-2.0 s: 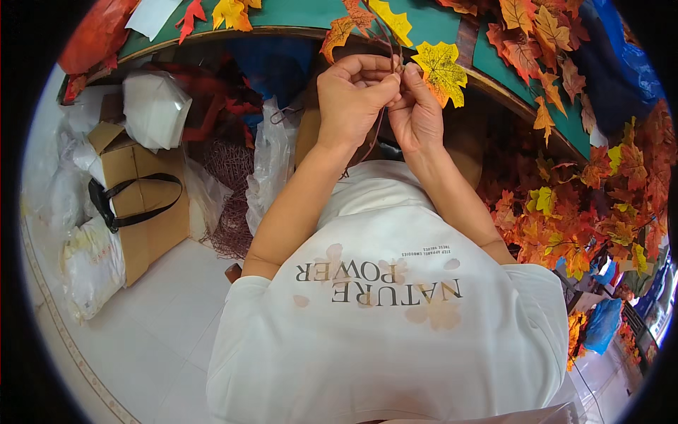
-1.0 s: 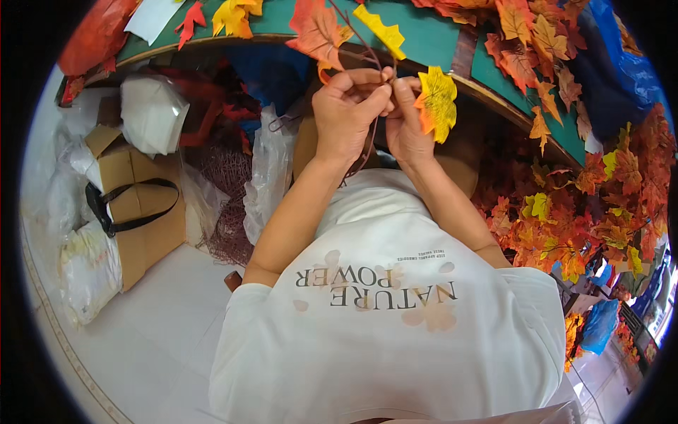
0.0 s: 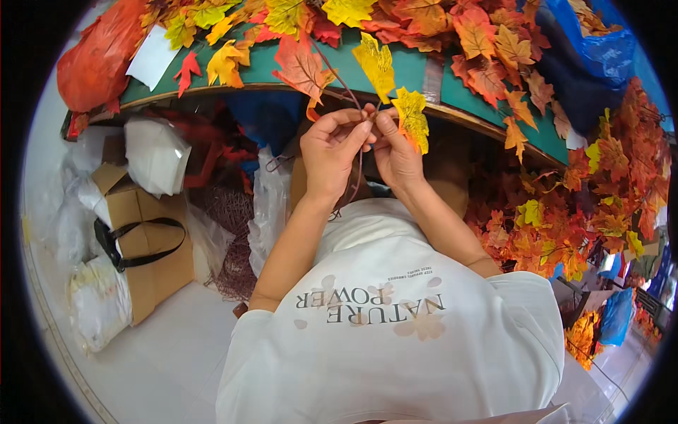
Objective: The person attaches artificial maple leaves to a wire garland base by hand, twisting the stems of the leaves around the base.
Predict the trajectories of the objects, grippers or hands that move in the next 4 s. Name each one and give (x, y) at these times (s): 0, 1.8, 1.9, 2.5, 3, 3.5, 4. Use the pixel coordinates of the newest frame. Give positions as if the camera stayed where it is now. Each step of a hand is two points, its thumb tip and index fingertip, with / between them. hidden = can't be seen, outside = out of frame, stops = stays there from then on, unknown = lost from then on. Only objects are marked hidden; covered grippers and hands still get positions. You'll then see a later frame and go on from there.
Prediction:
brown wire garland stem with red leaves: (358, 106) (371, 107) (372, 107) (364, 111) (360, 116) (355, 110) (374, 111)
yellow maple leaf sprig: (396, 98) (405, 101) (406, 101) (404, 107) (398, 106) (391, 107) (406, 116)
right hand: (386, 116)/(383, 113) (395, 116)/(392, 113) (395, 116)/(393, 113) (385, 123)/(386, 122) (380, 125)/(379, 123) (375, 127)/(377, 122) (387, 122)/(381, 120)

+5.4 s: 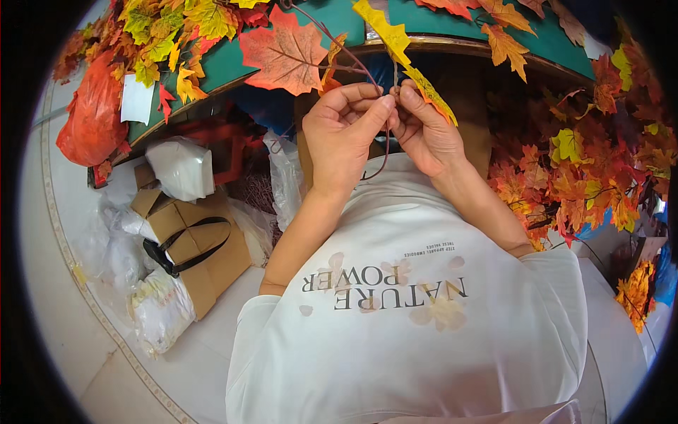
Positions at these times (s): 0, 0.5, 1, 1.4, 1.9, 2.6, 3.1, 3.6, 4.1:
brown wire garland stem with red leaves: (375, 85) (371, 76) (382, 77) (381, 73) (376, 74) (387, 73) (387, 72) (390, 74) (393, 80)
yellow maple leaf sprig: (410, 67) (423, 65) (424, 73) (426, 73) (423, 73) (422, 66) (418, 68) (425, 68) (431, 74)
right hand: (410, 90)/(404, 85) (402, 92)/(392, 91) (393, 96)/(387, 95) (391, 97)/(391, 91) (392, 101)/(390, 95) (409, 91)/(401, 94) (409, 87)/(402, 93) (408, 89)/(402, 94) (400, 96)/(395, 96)

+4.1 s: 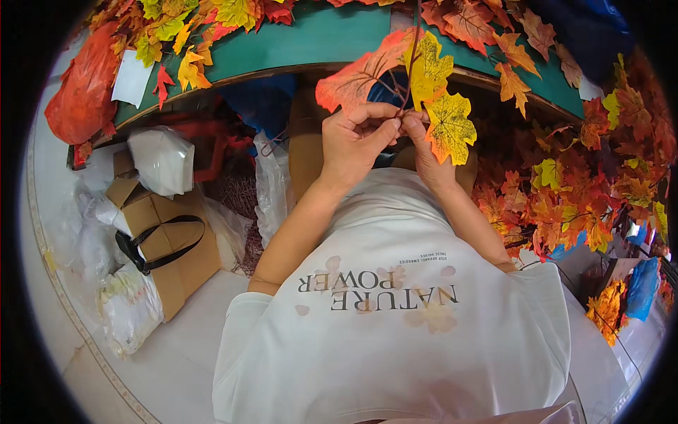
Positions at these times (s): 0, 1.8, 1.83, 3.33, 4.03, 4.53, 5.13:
brown wire garland stem with red leaves: (406, 102) (351, 88) (350, 87) (313, 87) (324, 73) (355, 63) (348, 65)
yellow maple leaf sprig: (440, 101) (392, 83) (390, 81) (292, 55) (336, 25) (379, 14) (375, 19)
orange maple leaf sprig: (513, 70) (513, 70) (513, 70) (534, 78) (520, 27) (351, 41) (338, 42)
left hand: (397, 124)/(397, 112) (367, 116)/(368, 107) (362, 116)/(362, 106) (326, 114)/(329, 99) (338, 101)/(343, 86) (367, 89)/(367, 71) (367, 93)/(351, 61)
right hand: (409, 117)/(402, 116) (367, 112)/(368, 113) (364, 111)/(366, 111) (544, 75)/(530, 53) (548, 31)/(541, 16) (401, 63)/(390, 63) (390, 69)/(375, 68)

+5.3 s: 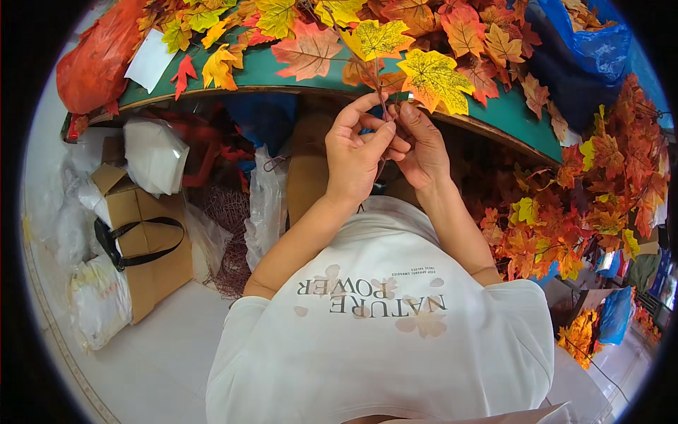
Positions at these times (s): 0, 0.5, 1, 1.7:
yellow maple leaf sprig: (411, 65) (412, 68) (425, 80) (421, 96)
orange maple leaf sprig: (375, 77) (380, 77) (387, 81) (385, 88)
left hand: (393, 124)/(383, 96) (392, 125)/(383, 97) (390, 126)/(386, 102) (379, 130)/(383, 111)
right hand: (410, 107)/(400, 105) (401, 112)/(402, 105) (400, 119)/(402, 105) (389, 136)/(387, 129)

